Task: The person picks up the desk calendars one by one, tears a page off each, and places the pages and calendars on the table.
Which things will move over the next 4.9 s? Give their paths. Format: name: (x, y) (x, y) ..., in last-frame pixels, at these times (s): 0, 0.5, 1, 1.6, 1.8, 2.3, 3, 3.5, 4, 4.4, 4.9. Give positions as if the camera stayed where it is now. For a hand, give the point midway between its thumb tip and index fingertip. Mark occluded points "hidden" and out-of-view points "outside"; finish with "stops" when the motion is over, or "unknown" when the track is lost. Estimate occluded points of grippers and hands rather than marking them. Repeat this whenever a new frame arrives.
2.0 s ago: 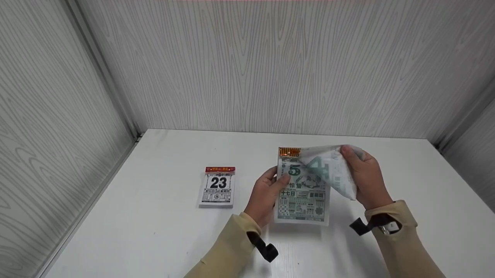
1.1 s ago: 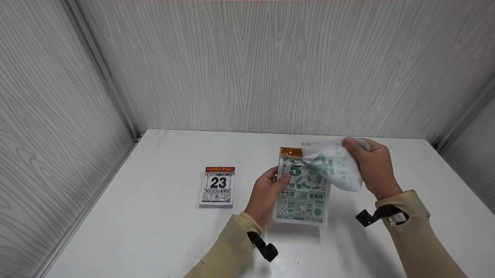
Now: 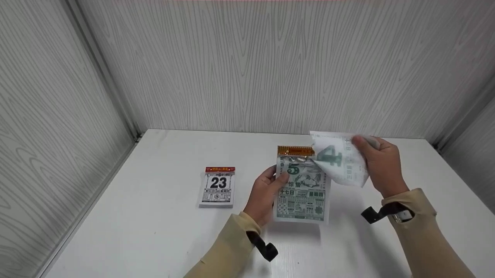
large green-print tear-off calendar: (303, 185) (304, 185) (303, 185) (302, 186) (302, 185) (298, 184) (298, 188) (302, 195) (300, 198) stops
green calendar page numbered 4: (343, 158) (348, 156) (350, 154) (362, 152) (366, 152) (374, 159) (376, 166) (371, 169) (368, 170) (366, 172) (371, 172)
left hand: (285, 164) (285, 164) (284, 164) (284, 164) (283, 164) (279, 163) (281, 168) (286, 177) (281, 182) (277, 182) (279, 186)
right hand: (349, 137) (356, 137) (360, 135) (374, 136) (379, 137) (390, 143) (391, 153) (383, 155) (376, 157) stops

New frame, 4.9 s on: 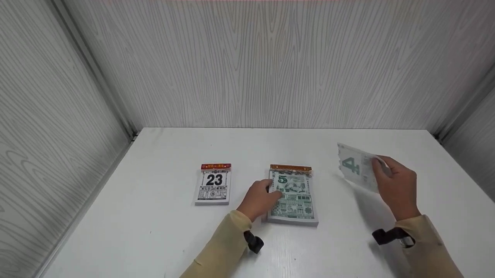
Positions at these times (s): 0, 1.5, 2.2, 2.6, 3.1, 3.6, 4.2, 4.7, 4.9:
large green-print tear-off calendar: (292, 195) (292, 194) (292, 194) (292, 194) (291, 193) (295, 193) (314, 193) stops
green calendar page numbered 4: (362, 168) (348, 192) (353, 192) (357, 193) stops
left hand: (273, 182) (273, 183) (273, 181) (274, 180) (270, 175) (270, 174) (270, 172) (226, 166) (209, 167)
right hand: (368, 155) (338, 203) (342, 205) (314, 196) (283, 212) (290, 214) (308, 211) (305, 205) (306, 199)

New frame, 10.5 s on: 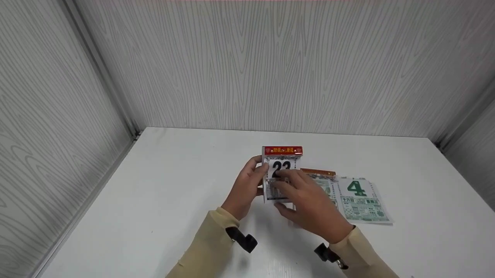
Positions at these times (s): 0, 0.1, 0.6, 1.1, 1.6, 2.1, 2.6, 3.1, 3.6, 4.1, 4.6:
small red-topped tear-off calendar: (282, 175) (281, 174) (282, 175) (283, 176) (282, 177) (281, 177) (281, 179) (281, 181) (285, 184) (286, 185) (290, 190)
small calendar page numbered 23: (282, 178) (281, 177) (282, 177) (283, 176) (283, 177) (283, 176) (283, 175) (284, 178) (286, 176) (289, 175) (295, 173)
left hand: (266, 156) (265, 155) (264, 155) (268, 163) (269, 161) (269, 158) (268, 159) (268, 161) (269, 162) (277, 166) (281, 172)
right hand: (271, 191) (270, 191) (274, 194) (278, 190) (275, 192) (274, 185) (280, 184) (282, 179) (280, 181) (286, 174) (293, 168)

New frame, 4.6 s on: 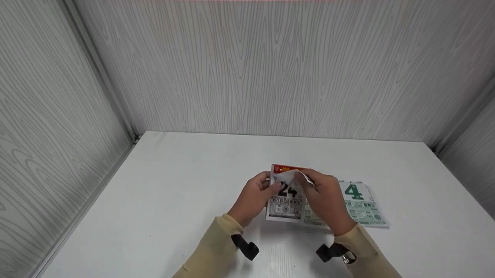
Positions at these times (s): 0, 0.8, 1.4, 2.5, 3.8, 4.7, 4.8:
small calendar page numbered 23: (292, 176) (299, 175) (300, 175) (303, 172) (302, 173) (308, 170) (309, 170)
right hand: (290, 171) (294, 168) (297, 169) (301, 164) (298, 166) (306, 161) (306, 160)

